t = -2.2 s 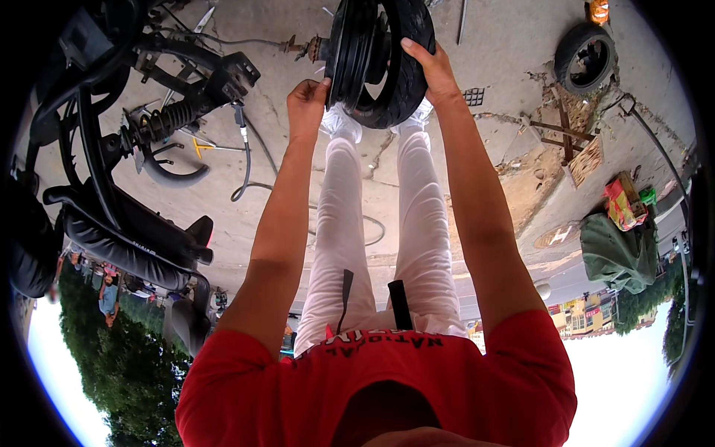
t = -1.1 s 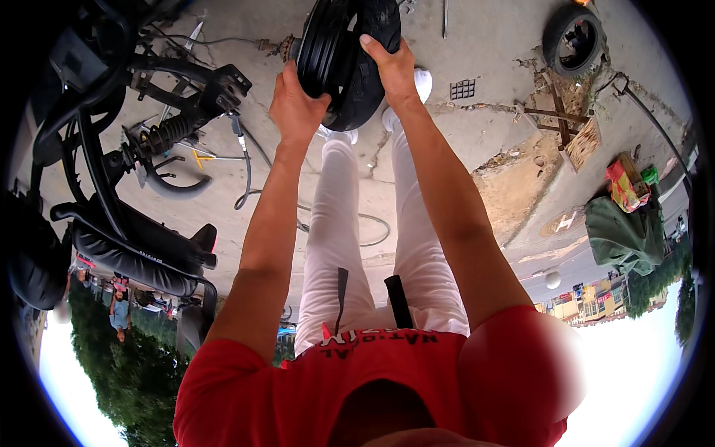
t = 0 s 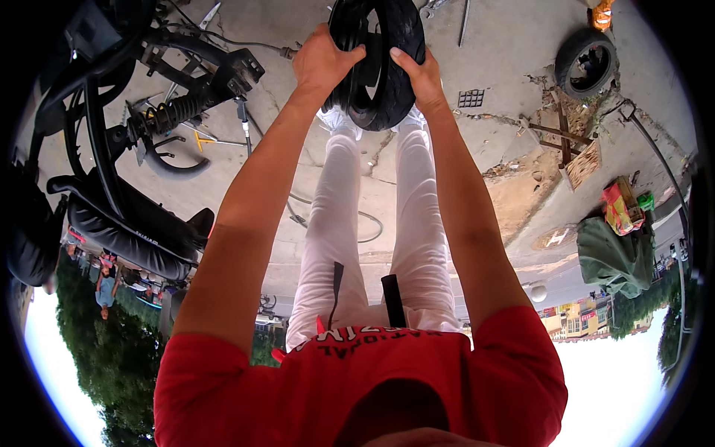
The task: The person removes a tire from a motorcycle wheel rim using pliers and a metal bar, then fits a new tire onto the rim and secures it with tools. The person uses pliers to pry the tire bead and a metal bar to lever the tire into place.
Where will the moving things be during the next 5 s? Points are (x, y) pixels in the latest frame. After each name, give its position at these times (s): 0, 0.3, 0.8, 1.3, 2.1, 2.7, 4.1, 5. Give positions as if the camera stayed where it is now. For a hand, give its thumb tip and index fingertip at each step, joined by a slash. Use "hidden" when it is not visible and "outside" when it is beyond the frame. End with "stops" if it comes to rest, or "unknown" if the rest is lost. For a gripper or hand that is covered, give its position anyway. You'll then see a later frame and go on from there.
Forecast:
black motorcycle wheel with tire: (375, 60) (371, 62) (369, 54) (375, 53) (341, 77) (349, 53) (347, 7) (319, 8)
metal tire lever bar: (464, 21) (464, 21) (464, 21) (464, 21) (464, 21) (464, 21) (464, 21) (440, 73)
left hand: (361, 48)/(331, 36) (351, 33)/(333, 21) (353, 25)/(345, 17) (372, 28)/(359, 23) (327, 45)/(316, 48) (343, 45)/(328, 23) (349, 65)/(324, 7) (306, 7)/outside
right hand: (390, 50)/(397, 38) (385, 55)/(396, 42) (372, 54)/(386, 46) (388, 57)/(399, 50) (356, 43)/(349, 51) (401, 49)/(371, 48) (394, 12)/(366, 13) (434, 103)/(429, 106)

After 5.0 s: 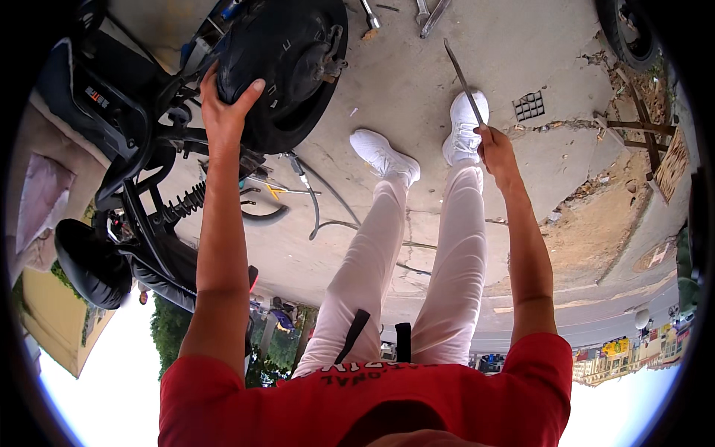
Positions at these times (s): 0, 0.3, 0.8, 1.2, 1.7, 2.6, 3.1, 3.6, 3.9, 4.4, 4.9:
black motorcycle wheel with tire: (284, 69) (279, 72) (275, 74) (276, 73) (277, 76) (290, 60) (287, 55) (290, 55) (294, 66) (298, 54) (281, 56)
metal tire lever bar: (468, 89) (355, 127) (315, 97) (312, 96) (308, 107) (367, 129) (350, 124) (340, 127) (344, 163) (333, 132) (522, 43)
left hand: (261, 79)/(218, 63) (217, 71)/(204, 73) (193, 76)/(197, 73) (196, 81)/(198, 77) (192, 70)/(217, 70) (286, 40)/(260, 59) (263, 36)/(253, 44) (263, 34)/(255, 37) (286, 41)/(293, 51) (281, 22)/(283, 39) (200, 37)/(199, 47)
right hand: (477, 129)/(474, 132) (400, 146)/(405, 145) (337, 105)/(352, 103) (332, 103)/(349, 99) (348, 117)/(355, 117) (404, 151)/(418, 164) (387, 146)/(401, 159) (377, 150)/(395, 170) (377, 197)/(387, 224) (392, 166)/(406, 179) (518, 75)/(512, 93)

